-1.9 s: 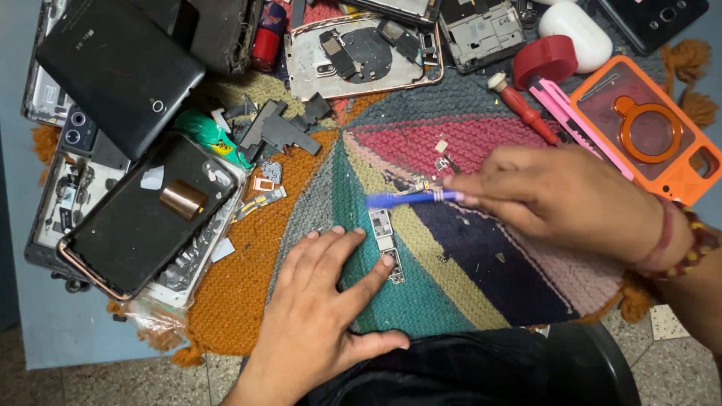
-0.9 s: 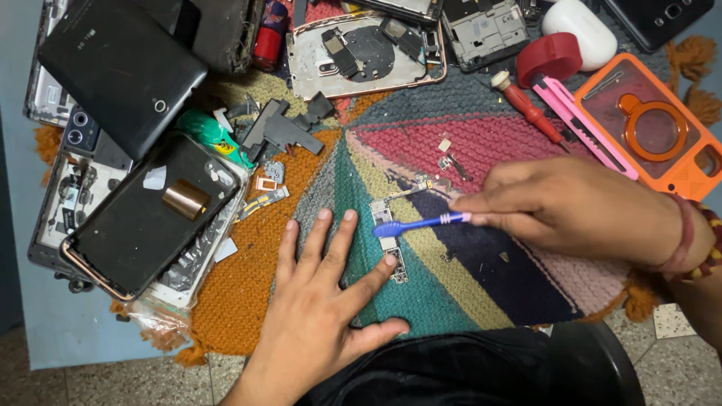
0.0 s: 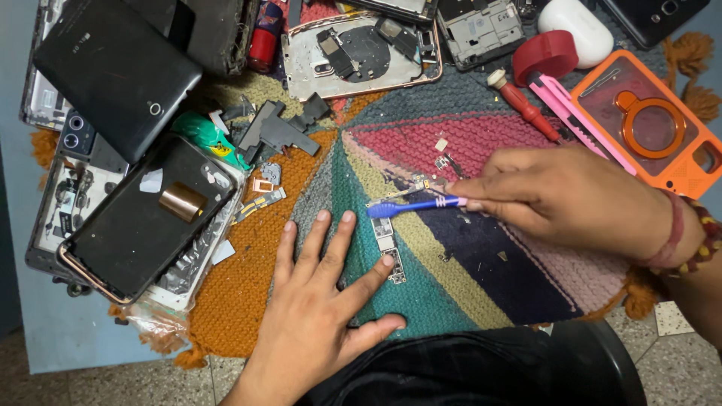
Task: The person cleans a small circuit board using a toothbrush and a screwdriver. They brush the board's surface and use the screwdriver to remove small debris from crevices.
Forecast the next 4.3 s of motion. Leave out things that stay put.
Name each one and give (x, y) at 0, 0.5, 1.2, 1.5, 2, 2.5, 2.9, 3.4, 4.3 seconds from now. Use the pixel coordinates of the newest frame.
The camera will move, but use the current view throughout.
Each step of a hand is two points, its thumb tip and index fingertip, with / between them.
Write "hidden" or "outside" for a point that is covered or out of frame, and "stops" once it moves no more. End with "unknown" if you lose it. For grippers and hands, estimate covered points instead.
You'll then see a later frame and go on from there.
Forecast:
blue and pink toothbrush: (433, 204) (435, 212) (437, 208) (436, 197) (437, 219) (439, 224) (437, 210) (438, 206) (439, 227)

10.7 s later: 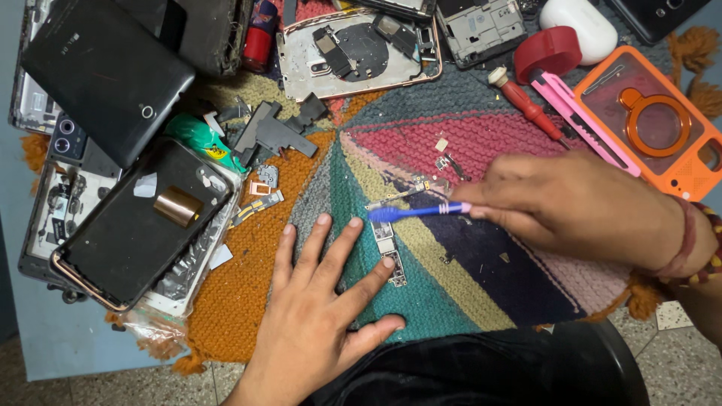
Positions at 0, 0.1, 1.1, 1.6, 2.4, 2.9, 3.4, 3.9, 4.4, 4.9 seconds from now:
blue and pink toothbrush: (435, 210) (435, 224) (437, 226) (438, 220) (436, 218) (437, 221) (438, 215) (438, 212) (440, 209) (440, 222)
right hand: (483, 227)/(456, 197) (482, 234)/(453, 211) (483, 233)/(451, 211) (485, 232)/(456, 209) (483, 230)/(450, 205) (484, 230)/(452, 208) (490, 229)/(459, 207) (486, 230)/(456, 208) (492, 225)/(464, 205) (488, 232)/(456, 214)

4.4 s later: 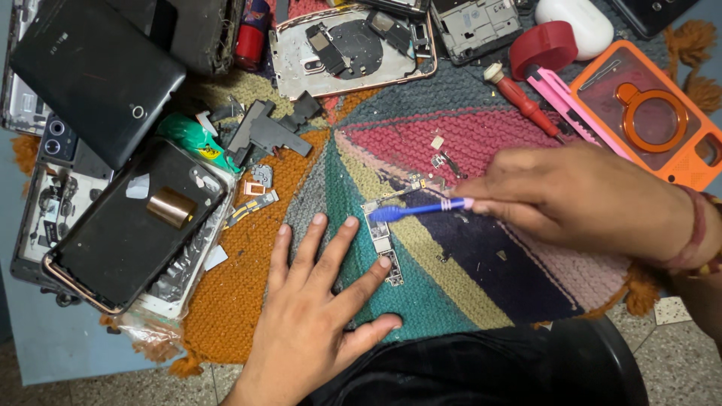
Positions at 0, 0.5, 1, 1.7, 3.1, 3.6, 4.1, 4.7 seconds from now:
blue and pink toothbrush: (438, 206) (438, 219) (441, 229) (439, 219) (444, 242) (444, 241) (444, 247) (438, 231)
left hand: (397, 327)/(385, 267) (396, 326)/(386, 266) (395, 329)/(391, 285) (395, 336)/(395, 293) stops
right hand: (490, 222)/(462, 202) (486, 229)/(454, 212) (485, 234)/(453, 216) (489, 235)/(454, 215) (494, 253)/(460, 238) (497, 255)/(454, 236) (494, 253)/(455, 234) (487, 244)/(453, 226)

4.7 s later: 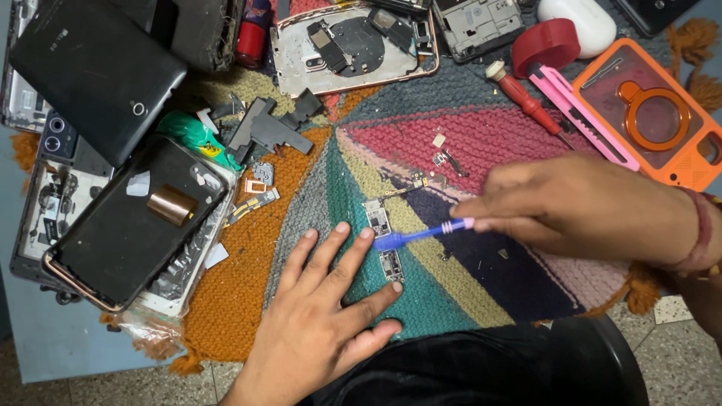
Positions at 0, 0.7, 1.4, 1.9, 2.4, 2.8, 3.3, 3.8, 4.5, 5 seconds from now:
blue and pink toothbrush: (439, 230) (453, 261) (439, 235) (444, 244) (438, 204) (442, 224) (442, 222) (444, 204) (444, 203) (439, 216)
right hand: (488, 244)/(453, 225) (500, 262)/(463, 247) (490, 245)/(458, 227) (490, 246)/(451, 227) (493, 219)/(444, 198) (499, 224)/(436, 209) (499, 237)/(441, 221) (502, 227)/(442, 206) (503, 222)/(448, 200) (498, 225)/(440, 205)

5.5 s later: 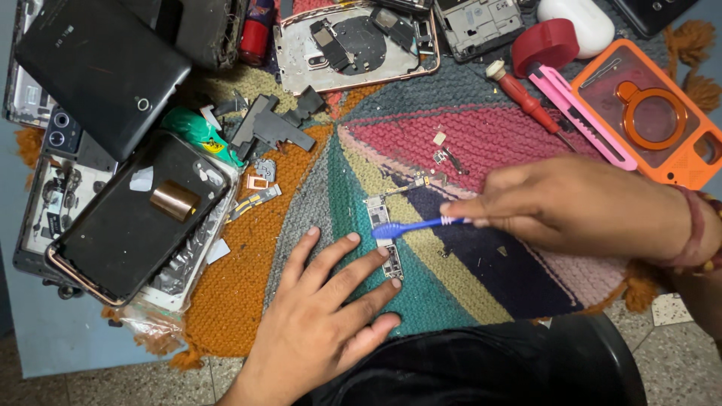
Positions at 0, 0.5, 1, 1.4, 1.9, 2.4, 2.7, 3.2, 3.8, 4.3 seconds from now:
blue and pink toothbrush: (439, 222) (439, 224) (438, 205) (438, 233) (437, 229) (432, 219) (434, 228) (435, 216) (436, 213) (435, 226)
left hand: (393, 326)/(394, 289) (402, 348)/(396, 280) (404, 344)/(393, 273) (390, 347)/(395, 272) (392, 345)/(396, 274) (393, 344)/(395, 275) (392, 344)/(395, 274) (395, 344)/(396, 274) (387, 293)/(354, 219) (392, 289)/(362, 204)
right hand: (491, 229)/(439, 211) (488, 235)/(440, 212) (491, 225)/(445, 206) (492, 237)/(437, 219) (491, 233)/(436, 217) (483, 237)/(433, 217) (488, 235)/(434, 216) (491, 230)/(438, 213) (488, 228)/(440, 205) (475, 242)/(437, 220)

